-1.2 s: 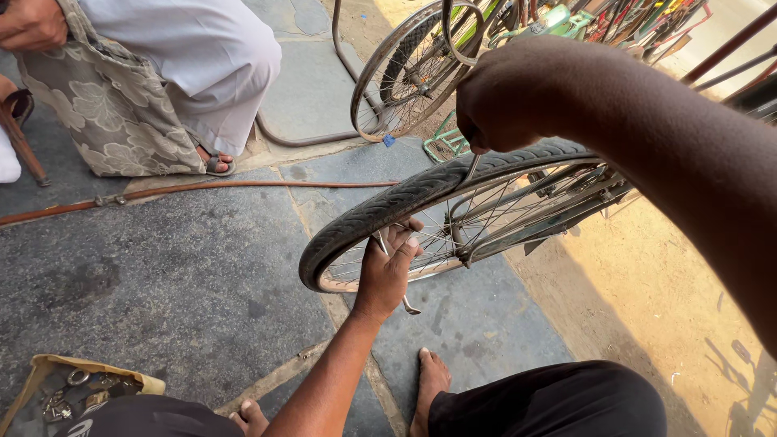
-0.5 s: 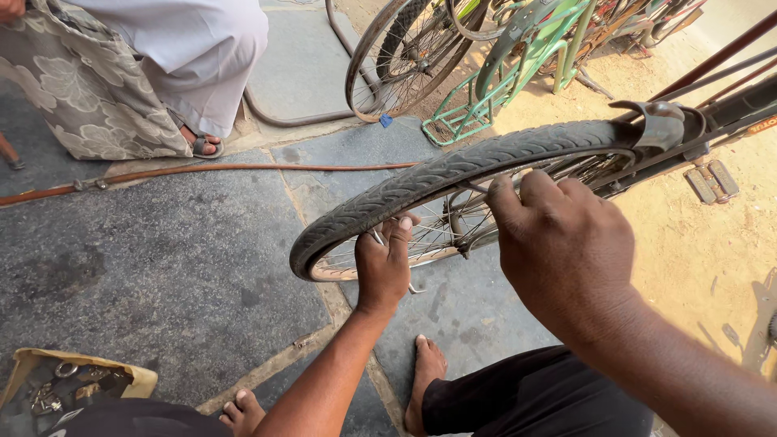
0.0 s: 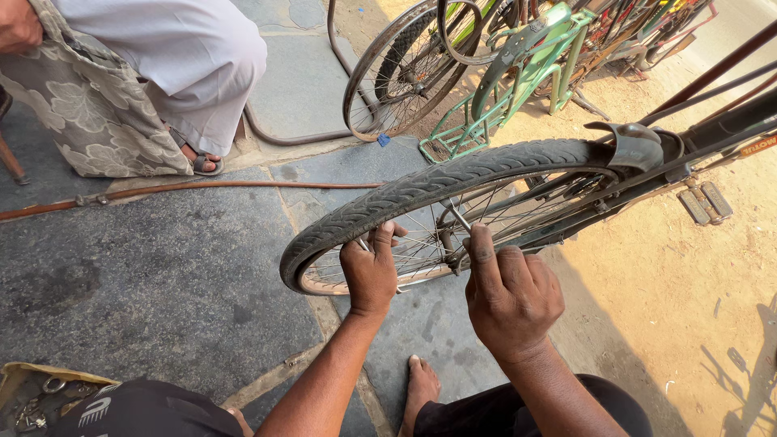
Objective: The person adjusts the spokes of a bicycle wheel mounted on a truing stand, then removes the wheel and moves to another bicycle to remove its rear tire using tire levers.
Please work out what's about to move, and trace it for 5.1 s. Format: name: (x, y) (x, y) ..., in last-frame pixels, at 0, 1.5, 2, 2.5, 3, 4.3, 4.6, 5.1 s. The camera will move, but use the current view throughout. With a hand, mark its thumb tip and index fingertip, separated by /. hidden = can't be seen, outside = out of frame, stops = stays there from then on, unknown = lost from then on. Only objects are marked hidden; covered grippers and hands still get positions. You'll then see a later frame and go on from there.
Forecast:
bicycle wheel with worn grey tire: (439, 218) (455, 230) (453, 228) (431, 214) (430, 221) (462, 231) (461, 221) (450, 222)
metal tire lever with hooked end: (376, 262) (433, 302) (425, 286) (395, 232) (377, 268) (463, 302) (462, 262) (437, 276)
metal tire lever: (463, 221) (501, 226) (544, 174) (508, 164) (514, 187) (600, 164) (579, 156) (550, 188)
left hand: (389, 222)/(396, 228) (397, 226)/(399, 240) (400, 227)/(402, 238) (401, 231)/(404, 238) (407, 241)/(408, 247) (399, 231)/(399, 242) (401, 235)/(403, 235) (411, 248)/(410, 246)
right hand: (477, 240)/(479, 218) (546, 248)/(536, 234) (593, 171)/(594, 185) (540, 136)/(528, 144) (565, 196)/(543, 184) (628, 161)/(605, 153) (616, 132)/(596, 132) (621, 175)/(595, 169)

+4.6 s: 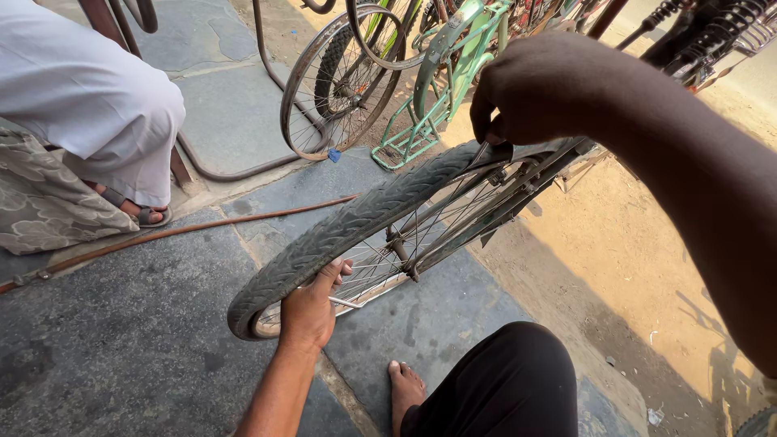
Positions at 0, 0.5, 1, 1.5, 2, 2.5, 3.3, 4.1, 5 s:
bicycle wheel with worn grey tire: (386, 237) (377, 239) (397, 245) (389, 251) (389, 271) (390, 251) (385, 242) (382, 239) (375, 248)
metal tire lever with hooked end: (335, 299) (314, 316) (344, 368) (315, 414) (315, 414) (315, 414) (305, 315) hidden (293, 323)
metal tire lever: (478, 155) (465, 190) (452, 224) (485, 216) (458, 249) (288, 433) (204, 358) (270, 366) hidden
left hand: (338, 259)/(341, 258) (350, 269)/(350, 267) (340, 263)/(344, 266) (315, 380)/(311, 365) (276, 357)/(267, 352) (312, 414)/(327, 393) (224, 343)/(220, 337) (273, 374)/(265, 373) (298, 316)/(312, 315)
right hand: (503, 128)/(489, 130) (512, 169)/(494, 165) (451, 220)/(441, 227) (461, 232)/(458, 241) (442, 273)/(436, 282) outside/(339, 420) (338, 301)/(333, 292) (332, 283)/(323, 276) (330, 294)/(327, 288)

